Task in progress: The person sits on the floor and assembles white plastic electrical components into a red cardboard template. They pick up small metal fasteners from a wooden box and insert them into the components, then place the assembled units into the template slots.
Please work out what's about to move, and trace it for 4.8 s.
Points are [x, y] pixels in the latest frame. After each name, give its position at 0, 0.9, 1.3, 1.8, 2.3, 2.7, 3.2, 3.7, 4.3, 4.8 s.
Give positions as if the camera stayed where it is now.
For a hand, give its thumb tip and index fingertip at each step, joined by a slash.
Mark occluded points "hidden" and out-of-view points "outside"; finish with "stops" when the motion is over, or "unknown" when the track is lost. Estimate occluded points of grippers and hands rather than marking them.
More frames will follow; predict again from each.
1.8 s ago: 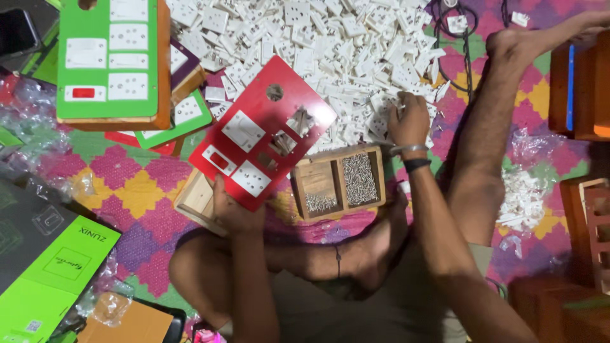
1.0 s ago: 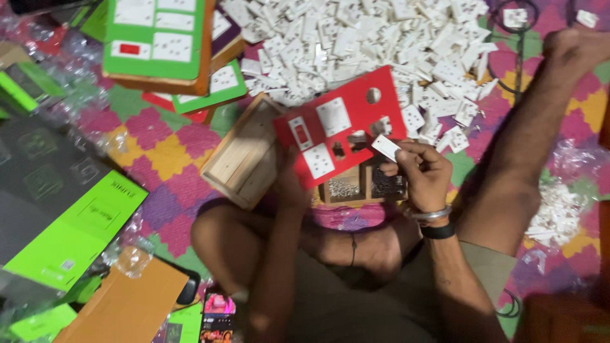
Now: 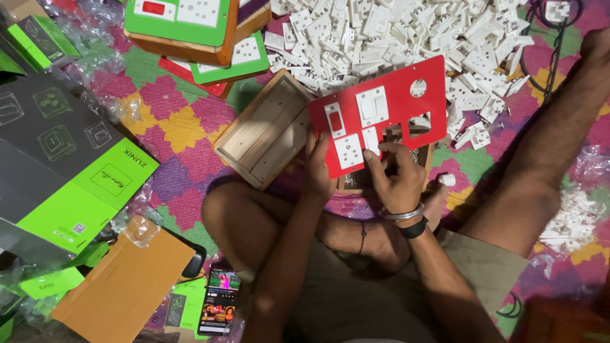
red switchboard panel: [380, 114] [362, 109] [371, 112] [375, 117] [361, 110] [364, 112] [373, 118] [392, 132] [392, 134] [387, 115]
white plastic switch: [371, 141] [356, 137] [364, 139] [370, 143] [357, 136] [359, 138] [367, 143] [380, 154] [379, 158] [376, 142]
left hand: [323, 133]/[326, 114] [308, 130]/[303, 112] [317, 130]/[316, 109] [324, 134]/[328, 116] [309, 130]/[309, 111] [313, 131]/[313, 110] [321, 131]/[323, 112] [341, 141]/[348, 122] [345, 143]/[353, 125] [329, 132]/[328, 111]
right hand: [373, 153]/[384, 149] [404, 164]/[406, 160] [391, 164]/[392, 159] [379, 160]/[377, 155] [397, 166]/[402, 166] [393, 173]/[397, 168] [409, 162]/[407, 157] [388, 147]/[388, 146] [386, 147]/[392, 151] [431, 138]/[438, 131]

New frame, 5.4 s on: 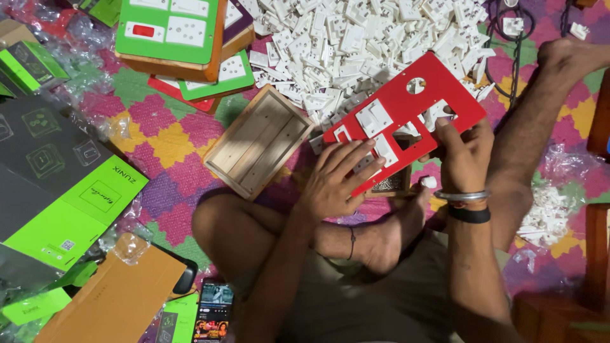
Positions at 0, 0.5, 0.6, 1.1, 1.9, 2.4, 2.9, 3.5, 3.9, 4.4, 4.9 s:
red switchboard panel: [405, 122] [367, 123] [344, 121] [335, 110] [349, 117] [359, 122] [359, 122] [356, 122] [355, 121] [332, 110] [332, 112]
white plastic switch: [384, 151] [350, 138] [325, 133] [314, 121] [332, 130] [345, 134] [345, 134] [342, 134] [339, 134] [314, 124] [315, 124]
left hand: [368, 186]/[386, 160] [336, 173]/[335, 154] [320, 170]/[318, 157] [299, 161]/[298, 152] [312, 160]/[315, 152] [323, 163]/[332, 157] [324, 164]/[333, 161] [321, 163]/[327, 154] [319, 163]/[325, 159] [300, 157]/[300, 146] [300, 154]/[299, 141]
right hand: [441, 122]/[449, 107] [382, 95]/[392, 84] [380, 114]/[390, 105] [344, 187]/[352, 183] [360, 154]/[361, 149] [356, 143]/[356, 142] [355, 144]/[357, 141] [347, 157]/[354, 146] [341, 163]/[350, 152] [354, 176]/[358, 173] [342, 192]/[344, 188]

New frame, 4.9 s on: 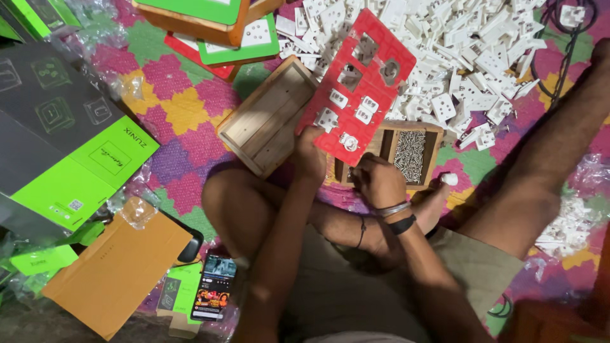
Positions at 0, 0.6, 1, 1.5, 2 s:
red switchboard panel: [358, 87] [385, 103] [393, 112] [397, 112] [401, 114]
white plastic switch: [338, 98] [370, 112] [378, 122] hidden hidden
left hand: [318, 130]/[318, 115] [346, 139]/[353, 133] [356, 143]/[367, 130] [358, 146]/[369, 139] [361, 149]/[372, 131]
right hand: [357, 174]/[360, 170] [389, 128]/[390, 125] [385, 117]/[383, 116] [387, 118]/[388, 117] [392, 112]/[397, 115]

